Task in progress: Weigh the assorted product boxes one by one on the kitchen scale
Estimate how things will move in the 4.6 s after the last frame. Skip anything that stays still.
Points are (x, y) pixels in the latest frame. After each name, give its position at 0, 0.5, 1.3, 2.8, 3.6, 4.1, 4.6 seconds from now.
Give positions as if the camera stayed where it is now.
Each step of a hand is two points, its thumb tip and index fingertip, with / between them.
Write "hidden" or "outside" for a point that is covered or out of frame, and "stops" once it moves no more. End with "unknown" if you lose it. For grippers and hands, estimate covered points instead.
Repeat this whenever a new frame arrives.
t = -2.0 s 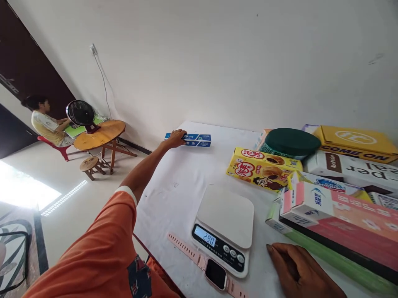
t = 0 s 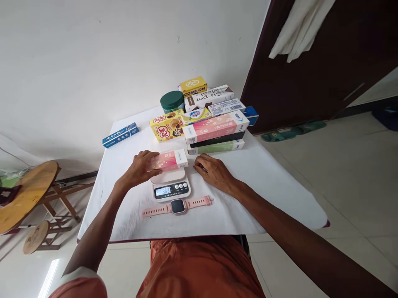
pink toothpaste box: (164, 161) (132, 150) (124, 139) (123, 142) stops
pink toothpaste box: (216, 127) (216, 127) (216, 127) (176, 145) (161, 166) (117, 129) (118, 129)
left hand: (160, 170)/(160, 156) (132, 157)/(129, 147) (127, 141)/(123, 134) (173, 157)/(164, 143) (160, 173)/(157, 161) (118, 134)/(116, 128) unknown

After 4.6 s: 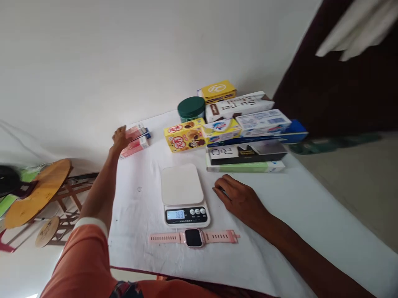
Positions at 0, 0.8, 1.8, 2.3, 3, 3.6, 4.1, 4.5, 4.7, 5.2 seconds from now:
black and white toothpaste box: (247, 153) (251, 151) (177, 187) (129, 141) stops
light green toothpaste box: (246, 167) (246, 167) (246, 167) (246, 167) (246, 167) (256, 158) (175, 185) (178, 186) (175, 186) (134, 159)
right hand: (215, 185)/(215, 192) (213, 185)/(210, 185) (213, 189)/(216, 194) (214, 188)/(217, 195) (213, 185)/(212, 188) (213, 185)/(211, 186) (214, 187)/(214, 191) (214, 188)/(214, 193) stops

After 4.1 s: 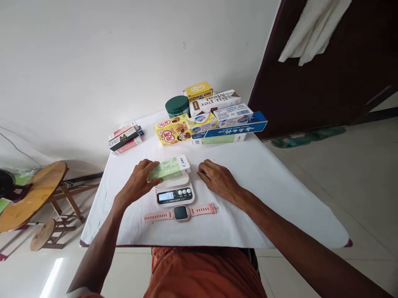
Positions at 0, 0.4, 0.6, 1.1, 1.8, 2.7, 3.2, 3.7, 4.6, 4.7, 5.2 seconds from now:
light green toothpaste box: (165, 169) (167, 169) (166, 170) (130, 153) (129, 147) (130, 150) stops
small yellow soap box: (202, 122) (202, 122) (202, 122) (202, 122) (202, 122) (198, 123) (164, 175) (165, 174) (133, 134) (136, 137) (133, 139)
left hand: (162, 178)/(162, 165) (162, 181)/(158, 161) (156, 181)/(155, 165) (126, 161)/(124, 153) (125, 154)/(123, 148) (200, 131)/(195, 118) (170, 183)/(164, 169) (168, 184)/(163, 166) (135, 140)/(130, 134) (137, 144)/(132, 137) (150, 136)/(145, 127)

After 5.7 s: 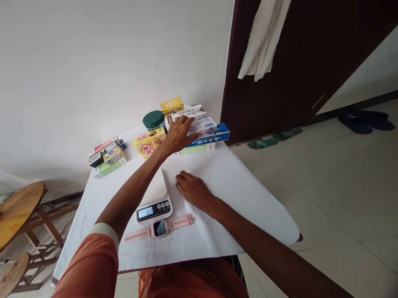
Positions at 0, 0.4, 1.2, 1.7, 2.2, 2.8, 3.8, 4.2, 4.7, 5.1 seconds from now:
small white and blue soap box: (201, 127) (200, 128) (144, 189) (92, 172) (98, 168) stops
blue toothpaste box with white lettering: (205, 137) (205, 137) (205, 137) (205, 137) (205, 137) (200, 136) (150, 180) (146, 185) (124, 171) (103, 154)
left hand: (199, 134)/(195, 124) (203, 136)/(195, 125) (149, 199)/(142, 179) (97, 177)/(90, 169) (101, 174)/(93, 163) (185, 155)/(186, 139) (138, 194)/(134, 180) (139, 200)/(133, 179) (118, 185)/(114, 173) (100, 162)/(99, 155)

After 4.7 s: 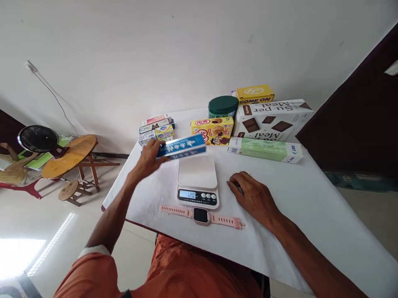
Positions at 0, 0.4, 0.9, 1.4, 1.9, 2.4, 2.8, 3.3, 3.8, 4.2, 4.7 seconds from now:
blue toothpaste box with white lettering: (178, 147) (157, 126) stops
light green toothpaste box: (265, 150) (265, 150) (265, 150) (271, 148) (258, 156) (199, 173) (181, 159) (157, 147) stops
yellow cookie box: (212, 131) (212, 131) (212, 131) (212, 131) (212, 131) (212, 131) (212, 131) (212, 131) (212, 131) (207, 131) (196, 162)
left hand: (168, 158)/(167, 146) (152, 132)/(151, 126) (217, 142)/(222, 126) (252, 157)/(254, 143) (229, 165)/(233, 147) (187, 184)/(189, 162) (170, 169)/(170, 154) (150, 152)/(150, 145) (192, 140)/(188, 123) (200, 133)/(193, 125) (186, 165)/(180, 152)
right hand: (230, 182)/(231, 188) (230, 181)/(231, 188) (231, 179)/(229, 184) (229, 180)/(226, 180) (231, 180)/(229, 182) (231, 182)/(230, 186) stops

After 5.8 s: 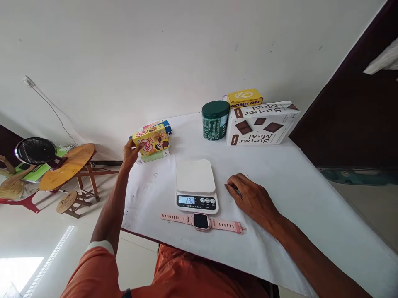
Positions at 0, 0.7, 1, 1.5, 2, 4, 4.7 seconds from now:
green lidded jar: (215, 120) (215, 120) (217, 117) (202, 122) (196, 160) (136, 159) (136, 160)
white Super Meal box: (261, 124) (261, 124) (261, 124) (261, 124) (261, 124) (261, 124) (253, 129)
left hand: (145, 142)/(140, 141) (202, 124)/(186, 96) (223, 116)/(210, 92) (205, 125)/(195, 95) (204, 172)/(190, 130) (146, 163)/(120, 149) (168, 169)/(173, 163)
right hand: (229, 183)/(231, 190) (230, 181)/(229, 187) (229, 182)/(227, 184) (230, 181)/(227, 184) (229, 183)/(229, 186) (232, 189)/(234, 190) (255, 133)/(275, 120)

